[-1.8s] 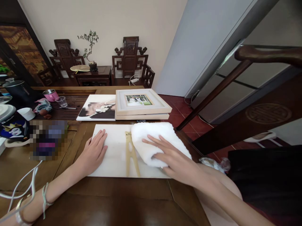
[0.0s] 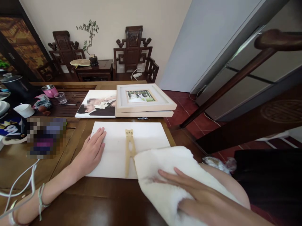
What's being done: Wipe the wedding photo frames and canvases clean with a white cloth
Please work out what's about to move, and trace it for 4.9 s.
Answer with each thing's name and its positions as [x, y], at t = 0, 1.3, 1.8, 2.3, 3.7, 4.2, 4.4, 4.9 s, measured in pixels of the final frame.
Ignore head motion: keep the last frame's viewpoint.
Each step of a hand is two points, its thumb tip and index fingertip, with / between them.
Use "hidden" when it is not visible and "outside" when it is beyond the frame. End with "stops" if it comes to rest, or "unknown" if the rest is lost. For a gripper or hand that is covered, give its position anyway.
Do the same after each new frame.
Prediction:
fluffy white cloth: [175, 181] [133, 131] [130, 154] [132, 167] [112, 128] [124, 127] [147, 132] [164, 157]
right hand: [195, 209]/[171, 209] [134, 150]/[120, 146] [125, 176]/[115, 172] [118, 192]/[116, 188] [106, 129]/[103, 135] [119, 130]/[114, 134] [143, 134]/[134, 135] [181, 184]/[163, 187]

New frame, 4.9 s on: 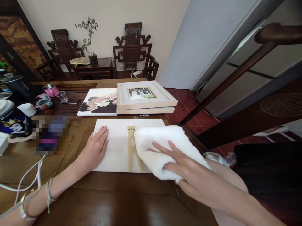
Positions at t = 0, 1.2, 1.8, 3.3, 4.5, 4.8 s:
fluffy white cloth: [166, 151] [171, 161] [163, 144] [133, 129] [136, 148] [119, 123]
right hand: [183, 176]/[166, 179] [191, 188]/[169, 190] [177, 168]/[157, 168] [132, 149]/[120, 145] [139, 168]/[126, 167] [116, 132]/[106, 134]

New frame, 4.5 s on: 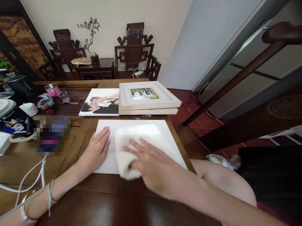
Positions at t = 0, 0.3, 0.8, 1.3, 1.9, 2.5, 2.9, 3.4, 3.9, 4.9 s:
fluffy white cloth: [139, 149] [122, 124] [159, 126] [177, 164] [159, 126] [160, 130] [161, 132] [151, 155] [136, 132] [132, 138]
left hand: [109, 140]/[112, 131] [109, 141]/[114, 135] [109, 142]/[112, 132] [109, 142]/[112, 131] [109, 142]/[113, 131] [110, 142]/[113, 131] [110, 142]/[114, 132] [110, 142]/[113, 131] [107, 142]/[113, 132] [104, 146]/[112, 132]
right hand: [143, 171]/[129, 170] [119, 133]/[108, 136] [164, 134]/[149, 133] [193, 185]/[174, 190] [169, 142]/[150, 139] unknown

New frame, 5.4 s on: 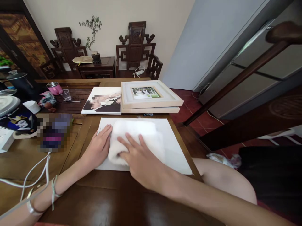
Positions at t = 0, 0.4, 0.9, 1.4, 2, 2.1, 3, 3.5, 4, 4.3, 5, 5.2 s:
fluffy white cloth: [135, 143] [123, 156] [136, 126] [138, 121] [175, 155] [169, 144] [167, 135] [167, 131] [181, 169] [163, 128] [181, 167] [165, 135]
left hand: [109, 137]/[113, 127] [98, 125]/[103, 118] [112, 138]/[117, 133] [111, 138]/[116, 132] stops
right hand: [132, 161]/[118, 156] [118, 180]/[111, 180] [141, 141]/[122, 138] [136, 124]/[129, 127] [197, 179]/[175, 183] [189, 165]/[168, 167] unknown

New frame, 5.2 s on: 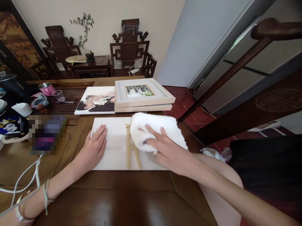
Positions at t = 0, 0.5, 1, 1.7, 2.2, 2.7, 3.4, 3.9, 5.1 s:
fluffy white cloth: [156, 132] [145, 163] [132, 129] [134, 149] [130, 139] [135, 144] [127, 171] [121, 124] [162, 146]
left hand: [105, 140]/[110, 130] [105, 140]/[110, 129] [105, 140]/[110, 129] [104, 140]/[108, 130] [102, 142]/[109, 130] [104, 140]/[109, 130] [99, 130]/[104, 124] [107, 142]/[109, 132] [107, 141]/[109, 130]
right hand: [160, 153]/[143, 150] [136, 186]/[130, 191] [132, 148]/[118, 143] [130, 171]/[119, 169] [122, 162]/[115, 158] [132, 165]/[121, 162] [123, 205]/[116, 199] [117, 131]/[107, 134] [175, 169]/[162, 170]

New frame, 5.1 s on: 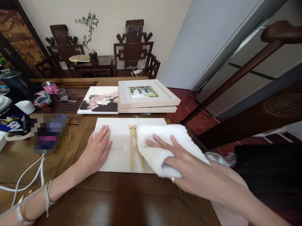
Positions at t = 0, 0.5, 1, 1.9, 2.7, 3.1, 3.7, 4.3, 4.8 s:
fluffy white cloth: [168, 149] [162, 133] [169, 147] [184, 179] [163, 170] [152, 141] [146, 173] [133, 129] [136, 155]
left hand: [111, 142]/[113, 130] [111, 142]/[112, 130] [112, 143]/[112, 130] [111, 141]/[112, 129] [112, 141]/[113, 130] [111, 141]/[113, 130] [107, 141]/[113, 130] [105, 138]/[108, 127] [105, 139]/[108, 127]
right hand: [181, 173]/[167, 174] [171, 150]/[158, 151] [183, 167]/[170, 166] [212, 215]/[187, 211] [175, 201]/[156, 202] [160, 160]/[141, 158] [143, 205]/[130, 202] [127, 147]/[116, 142] [132, 183]/[120, 177]

